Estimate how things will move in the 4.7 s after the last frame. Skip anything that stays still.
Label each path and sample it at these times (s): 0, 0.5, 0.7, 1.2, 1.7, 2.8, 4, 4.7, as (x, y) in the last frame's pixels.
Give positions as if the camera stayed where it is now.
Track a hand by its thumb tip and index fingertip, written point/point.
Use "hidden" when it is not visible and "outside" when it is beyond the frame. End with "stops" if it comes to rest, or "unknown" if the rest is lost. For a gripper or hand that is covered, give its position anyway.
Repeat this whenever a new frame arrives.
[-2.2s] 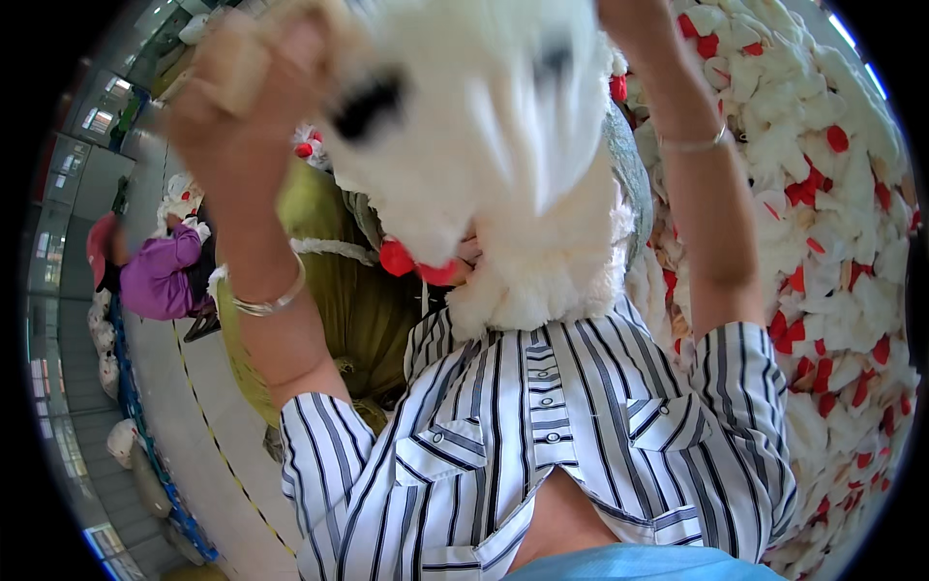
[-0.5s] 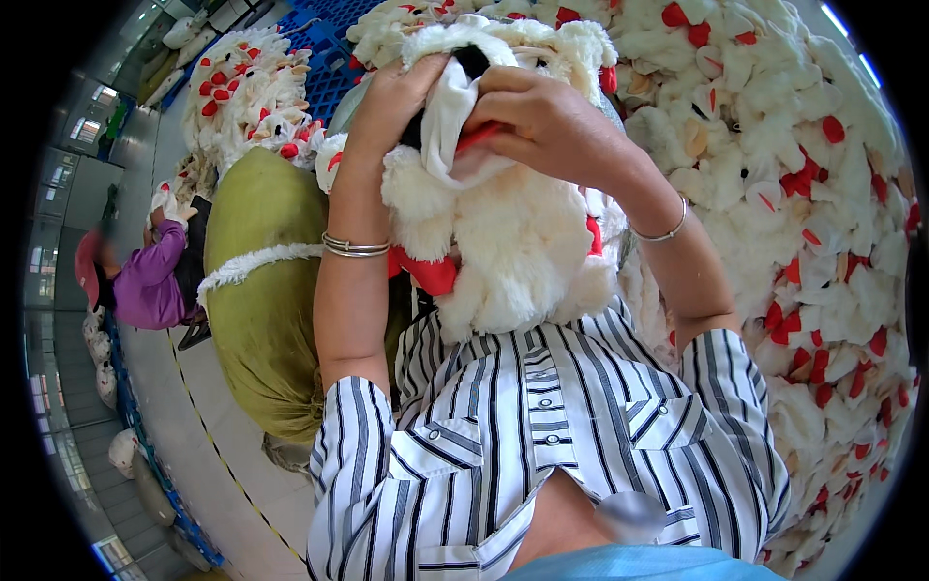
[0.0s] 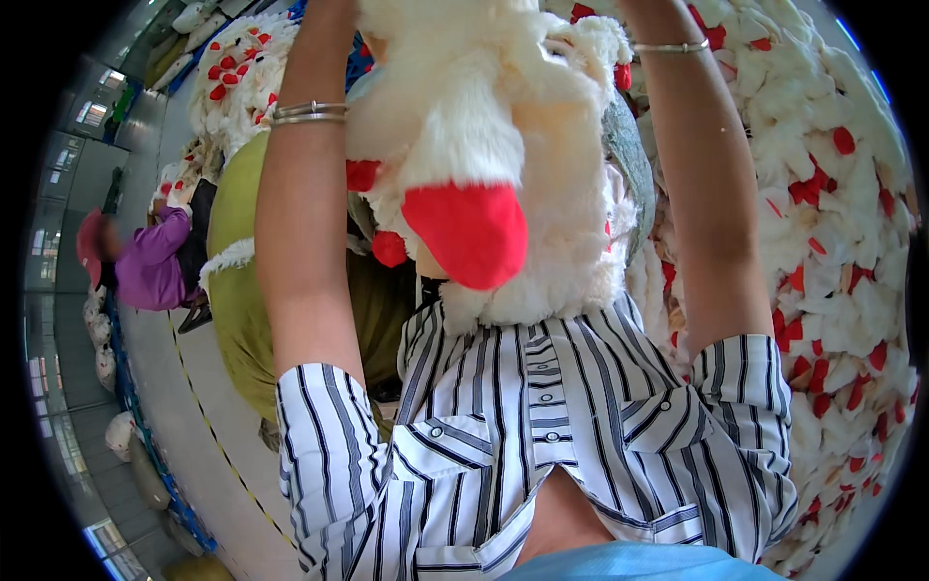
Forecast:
white plush lamb skin: (486, 160) (497, 187) (497, 176) (481, 161) (482, 159) (482, 184) (495, 156) hidden
left hand: outside (388, 91)/(388, 83) (364, 161)/(364, 147) (217, 121)/(216, 103) (209, 120)/(214, 89) (373, 90)/(371, 72) (182, 80)/(179, 60) unknown

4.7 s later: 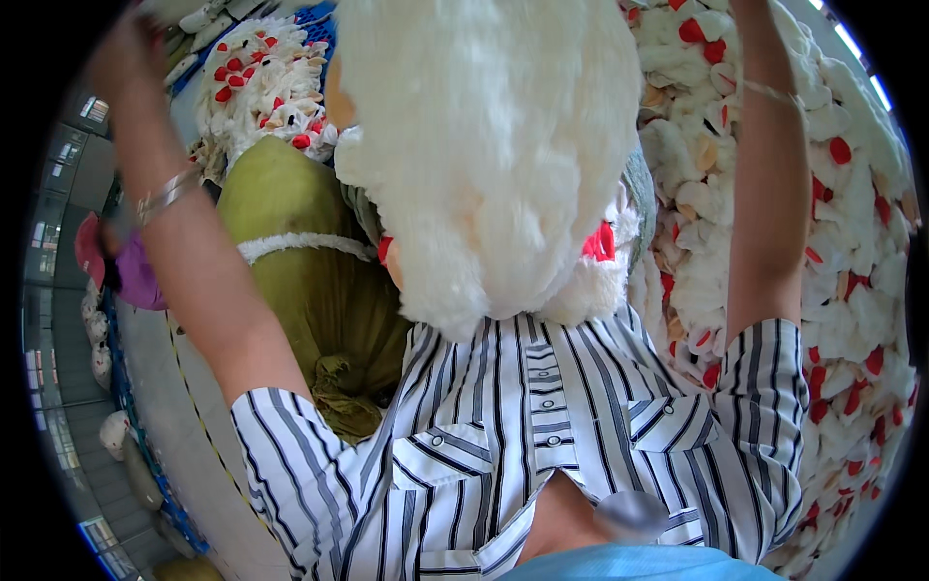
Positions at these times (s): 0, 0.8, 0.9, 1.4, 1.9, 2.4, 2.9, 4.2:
white plush lamb skin: hidden (519, 144) (517, 150) (469, 164) hidden hidden hidden hidden
white plush lamb skin: hidden hidden hidden hidden (477, 133) (480, 117) (362, 132) (466, 108)

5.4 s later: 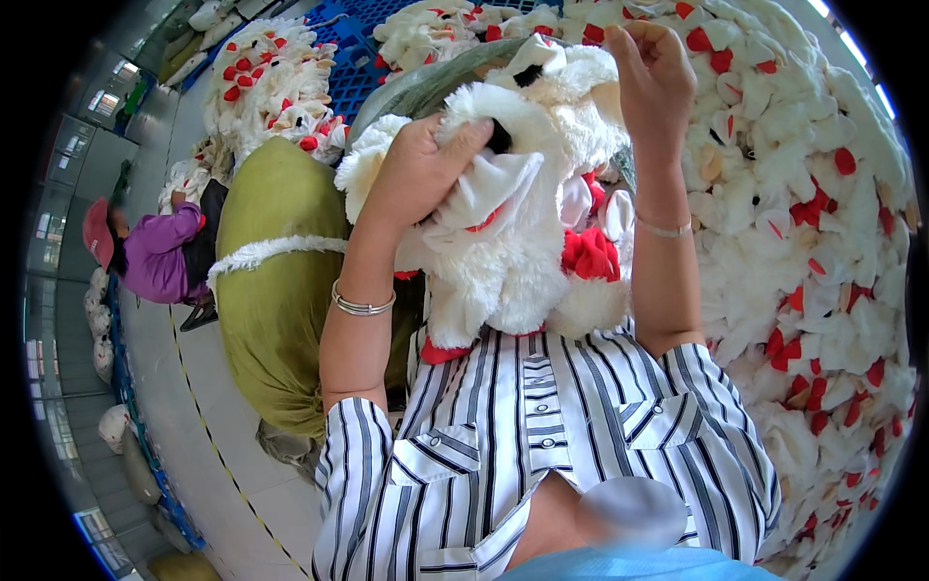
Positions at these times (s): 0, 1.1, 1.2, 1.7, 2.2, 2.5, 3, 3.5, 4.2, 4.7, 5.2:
white plush lamb skin: (493, 218) (492, 230) (493, 229) (492, 204) (484, 151) (460, 162) (466, 168) (449, 173) (414, 136) (454, 177) (427, 179)
left hand: (488, 126)/(487, 147) (431, 86)/(455, 99) (432, 85)/(458, 97) (400, 60)/(421, 69) (496, 235)/(466, 179) (586, 250)/(597, 187) (391, 103)/(388, 92) (227, 130)/(234, 115) unknown
right hand: (592, 43)/(603, 31) (493, 178)/(502, 138) (497, 177)/(507, 149) (631, 108)/(596, 113) (559, 12)/(527, 7) (585, 178)/(578, 158) (578, 175)/(584, 127) (614, 153)/(602, 147) unknown

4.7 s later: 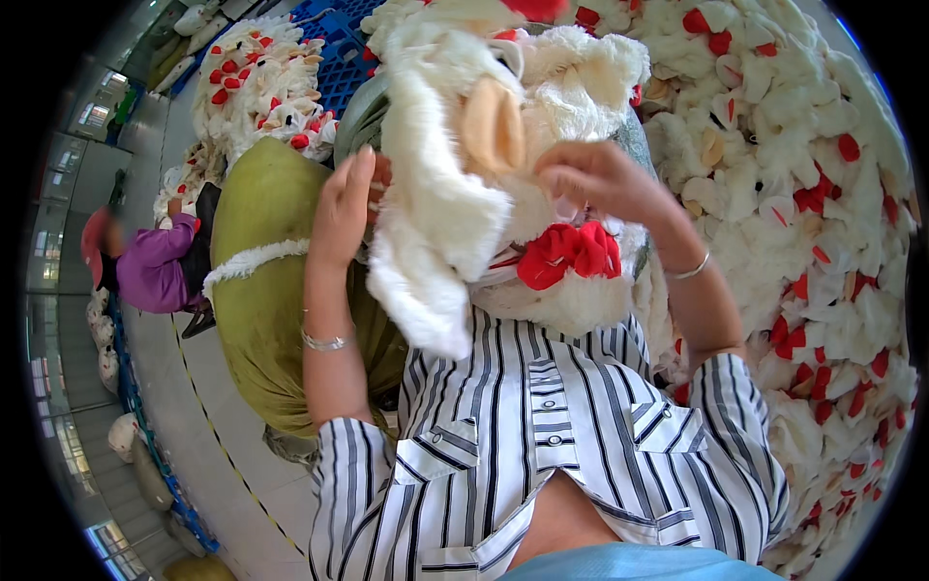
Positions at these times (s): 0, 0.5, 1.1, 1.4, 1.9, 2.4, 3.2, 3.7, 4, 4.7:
white plush lamb skin: (443, 174) (415, 179) (459, 194) (830, 90) hidden hidden hidden hidden hidden hidden
white plush lamb skin: (573, 94) (573, 94) (573, 94) (573, 94) (501, 128) (530, 216) (579, 244) (589, 164) (594, 74) (526, 212)
left hand: (367, 154)/(387, 171) (440, 235)/(431, 221) (538, 322)/(517, 305) (475, 229)/(474, 235) (453, 185)/(467, 181) (438, 176)/(406, 139) (497, 227)/(494, 176) (596, 89)/outside unknown
right hand: (544, 176)/(544, 179) (445, 199)/(452, 166) (465, 216)/(480, 185) (854, 115)/(854, 93) (528, 147)/(528, 115) (495, 332)/(469, 306) (549, 128)/(537, 125) outside outside (612, 55)/(594, 64)

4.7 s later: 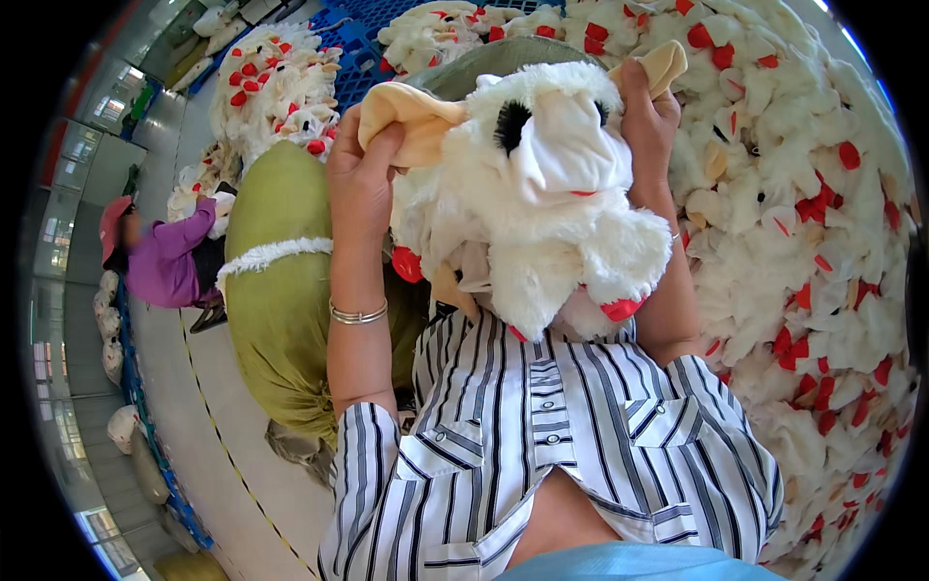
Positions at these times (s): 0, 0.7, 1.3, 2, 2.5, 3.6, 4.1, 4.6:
white plush lamb skin: (537, 196) (536, 205) (529, 213) (529, 208) (544, 211) (523, 158) (539, 163) (535, 170)
left hand: (378, 116)/(380, 106) (400, 171)/(406, 155) (489, 110)/(503, 116) (461, 85)/(489, 88) (477, 72)/(489, 75) (456, 80)/(451, 71) (559, 115)/(551, 90) (526, 96)/(516, 92)
right hand: (623, 70)/(606, 79) (596, 38)/(583, 33) (533, 163)/(536, 141) (531, 151)/(541, 118) (564, 153)/(559, 181) (602, 120)/(601, 105) (603, 104)/(583, 77) (579, 69)/(586, 94)

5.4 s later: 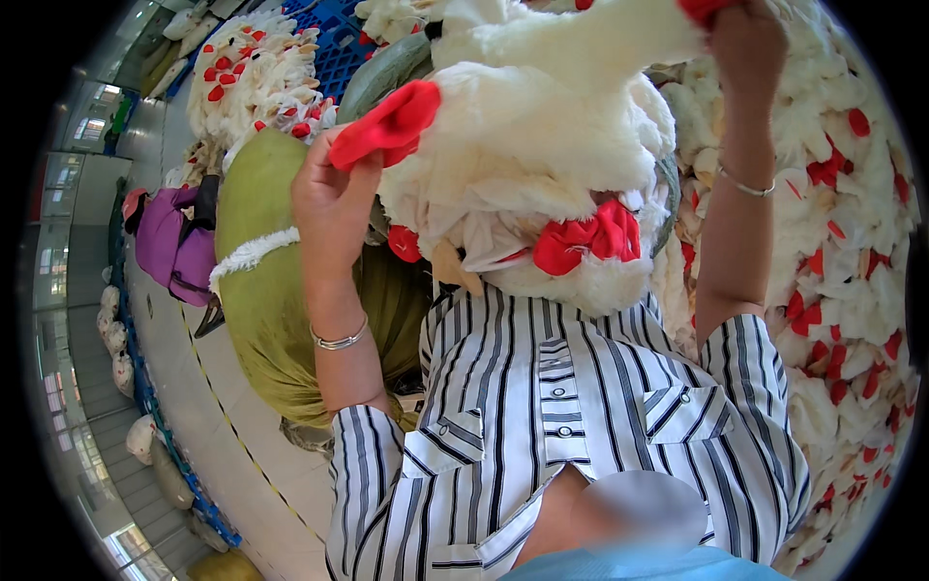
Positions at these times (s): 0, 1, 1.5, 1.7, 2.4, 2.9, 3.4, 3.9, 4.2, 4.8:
white plush lamb skin: (523, 123) (510, 150) (509, 150) (512, 142) (479, 146) (464, 148) (462, 149) (476, 102) (485, 139) (483, 154)
left hand: (375, 147)/(372, 128) (431, 132)/(418, 109) (451, 123)/(447, 89) (422, 117)/(419, 90) unknown
right hand: outside (465, 113)/(460, 93) (500, 102)/(483, 89) (534, 71)/(530, 64) unknown

